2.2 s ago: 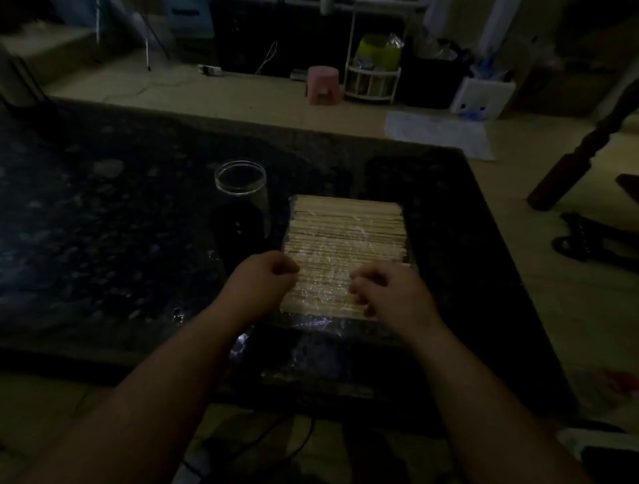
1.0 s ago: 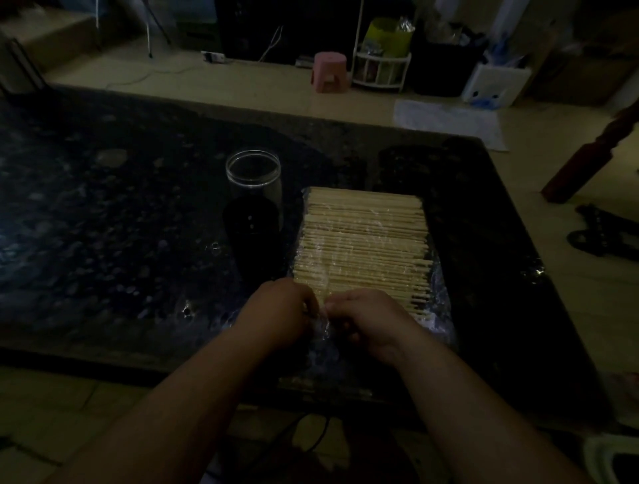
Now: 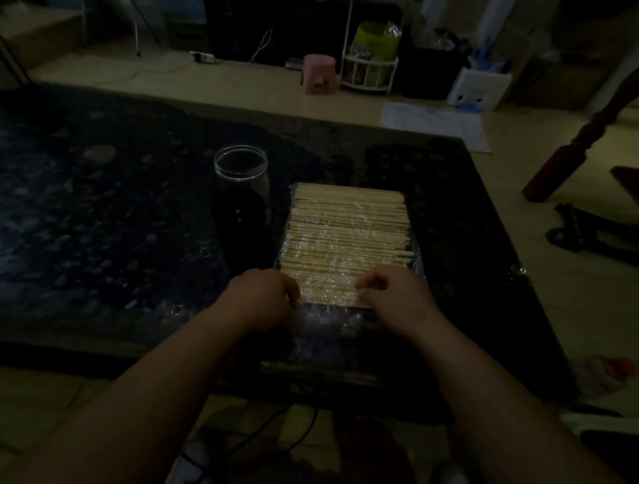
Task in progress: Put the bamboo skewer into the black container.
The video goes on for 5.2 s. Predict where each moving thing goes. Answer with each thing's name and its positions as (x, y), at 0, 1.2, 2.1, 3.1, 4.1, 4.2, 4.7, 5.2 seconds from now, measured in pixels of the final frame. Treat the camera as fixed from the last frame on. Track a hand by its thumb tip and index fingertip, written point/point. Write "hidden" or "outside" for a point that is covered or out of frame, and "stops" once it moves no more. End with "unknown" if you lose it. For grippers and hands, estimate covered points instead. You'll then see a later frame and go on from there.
black container: (242, 229) (242, 229) (242, 229) (242, 229) (245, 226) (242, 227) (259, 227) (248, 231)
bunch of bamboo skewers: hidden hidden hidden hidden (343, 296) (344, 298) (360, 315) (385, 286)
left hand: (289, 304)/(300, 304) (353, 316)/(370, 291) (308, 314)/(309, 310) (259, 242)/(236, 230) (273, 232)/(223, 207) (270, 230)/(222, 211) (284, 246)/(241, 195) (280, 250)/(232, 199)
right hand: (358, 291)/(356, 291) (389, 319)/(390, 313) (387, 345)/(365, 330) (340, 322)/(328, 300) (336, 314)/(330, 290) (336, 320)/(329, 288) (334, 314)/(325, 294) (345, 284)/(360, 282)

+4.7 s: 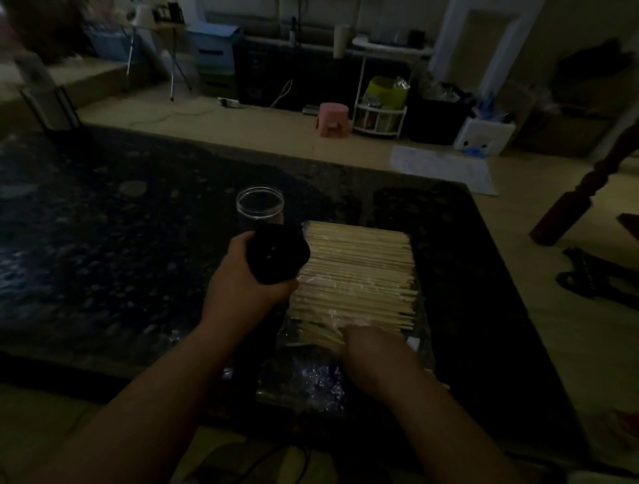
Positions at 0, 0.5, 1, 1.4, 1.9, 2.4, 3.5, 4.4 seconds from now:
black container: (274, 262) (264, 265) (293, 284) (290, 289) (299, 287) (288, 282) (282, 277) (284, 276)
bunch of bamboo skewers: (364, 351) (388, 323) (382, 292) (383, 284) (342, 292) (327, 279) (323, 272) (325, 269)
left hand: (296, 281)/(259, 233) (292, 285)/(252, 236) (310, 314)/(296, 252) (305, 314)/(292, 256) (309, 318)/(307, 254) (301, 310)/(291, 249) (300, 306)/(283, 247) (303, 302)/(284, 245)
right hand: (339, 348)/(331, 328) (350, 319)/(364, 318) (372, 271)/(375, 279) (364, 263)/(350, 284) (347, 275)/(353, 278) (359, 281)/(360, 291) (343, 369)/(337, 335) (331, 338)/(334, 324)

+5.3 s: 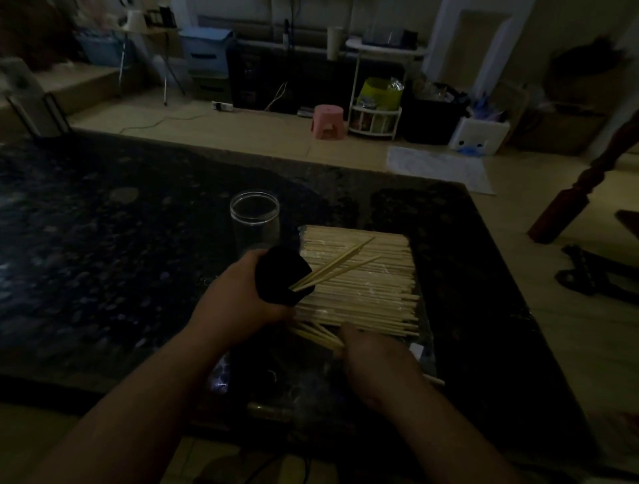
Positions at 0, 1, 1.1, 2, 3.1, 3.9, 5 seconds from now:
bunch of bamboo skewers: (356, 350) (399, 298) (400, 290) (340, 291) (320, 274) (322, 274) hidden
bunch of bamboo skewers: hidden hidden hidden hidden hidden (351, 337) (350, 351)
left hand: (296, 311)/(275, 249) (301, 317)/(273, 260) (301, 315)/(270, 262) (305, 320)/(284, 262) (294, 310)/(268, 255) stops
right hand: (341, 347)/(338, 330) (371, 269)/(361, 285) (377, 263)/(369, 283) (359, 268)/(367, 276) (363, 306)/(357, 307) (346, 351)/(338, 319) (344, 364)/(345, 338)

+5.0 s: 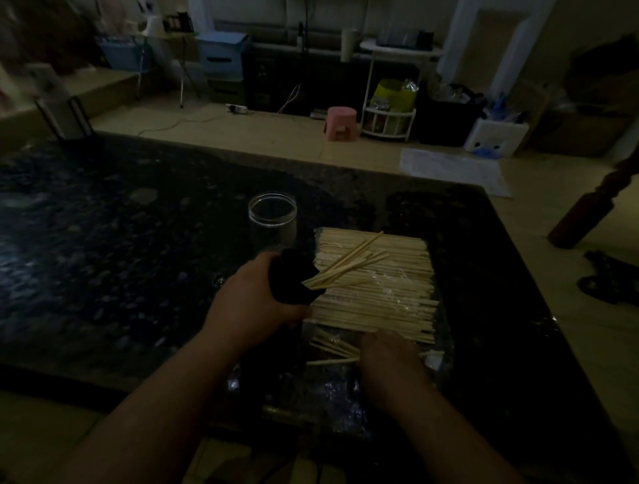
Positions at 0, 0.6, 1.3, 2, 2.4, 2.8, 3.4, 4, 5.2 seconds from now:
black container: (290, 282) (284, 280) (291, 289) (300, 293) (301, 293) (299, 293) (298, 293) (293, 287) (292, 285)
bunch of bamboo skewers: (367, 356) (380, 349) (419, 311) (398, 298) (361, 290) (350, 289) (348, 288) (339, 280) hidden
left hand: (311, 311)/(285, 257) (308, 308)/(280, 253) (313, 319)/(286, 265) (319, 324)/(294, 270) (325, 323)/(300, 267) (326, 324)/(300, 268) (326, 322)/(300, 270) (313, 316)/(288, 259) (313, 315)/(287, 261)
right hand: (361, 369)/(362, 343) (351, 350)/(359, 333) (391, 274)/(387, 298) (356, 282)/(359, 289) (391, 271)/(390, 272) (405, 271)/(406, 269) (408, 269)/(408, 277) (356, 348)/(351, 355) (355, 365)/(354, 335)

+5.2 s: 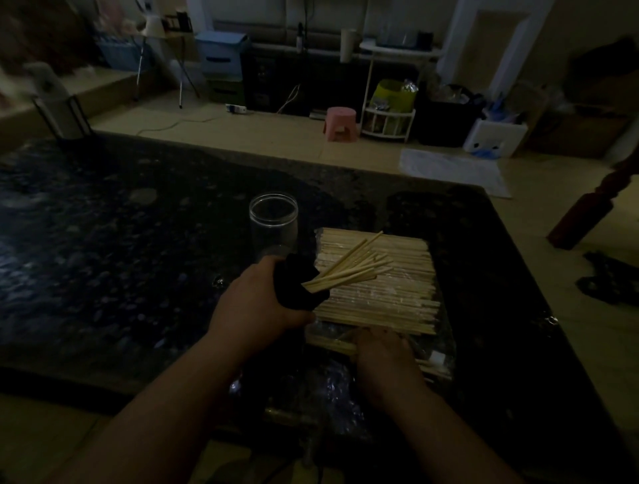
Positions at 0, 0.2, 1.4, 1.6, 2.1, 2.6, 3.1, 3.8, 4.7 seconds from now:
bunch of bamboo skewers: (371, 353) (372, 351) (419, 299) (411, 288) (365, 292) (356, 291) (347, 284) (343, 279) hidden
bunch of bamboo skewers: hidden hidden hidden hidden hidden hidden hidden (373, 329) (375, 347)
left hand: (315, 316)/(289, 262) (317, 314)/(290, 259) (318, 325)/(288, 273) (321, 326)/(293, 274) (322, 324)/(299, 271) (325, 321)/(301, 272) (317, 315)/(292, 265) (318, 312)/(290, 264) (318, 310)/(284, 261)
right hand: (357, 366)/(356, 336) (360, 355)/(355, 336) (388, 268)/(378, 267) (384, 272)/(381, 279) (402, 275)/(398, 272) (407, 267)/(408, 267) (401, 284)/(397, 288) (359, 339)/(353, 319) (361, 346)/(360, 333)

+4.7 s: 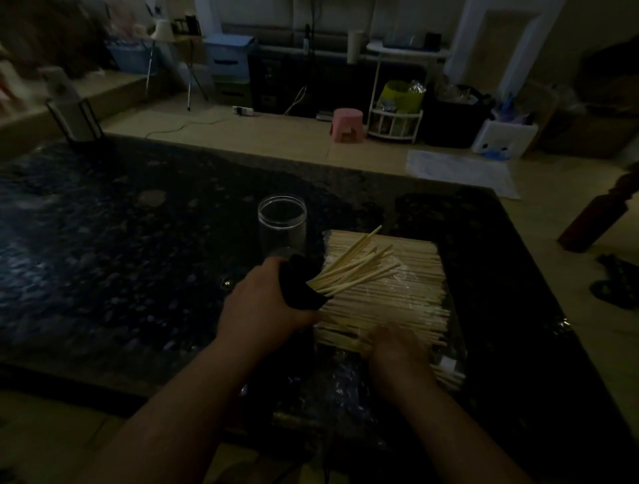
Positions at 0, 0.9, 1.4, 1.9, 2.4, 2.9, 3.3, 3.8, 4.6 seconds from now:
black container: (298, 286) (297, 286) (298, 287) (301, 296) (307, 301) (313, 304) (312, 305) (312, 304) (300, 294)
bunch of bamboo skewers: (384, 351) (400, 365) (423, 341) (420, 309) (421, 299) (401, 301) (383, 302) (364, 301) (351, 283)
left hand: (327, 314)/(293, 264) (325, 315)/(298, 255) (325, 318)/(301, 261) (330, 330)/(301, 271) (329, 332)/(303, 274) (334, 334)/(318, 280) (333, 336)/(317, 278) (335, 336)/(317, 275) (323, 321)/(301, 266)
right hand: (369, 350)/(368, 337) (356, 359)/(363, 341) (393, 333)/(414, 339) (410, 292)/(418, 284) (388, 287)/(388, 289) (376, 291)/(395, 274) (391, 284)/(423, 270) (410, 271)/(428, 254) (396, 290)/(390, 314)

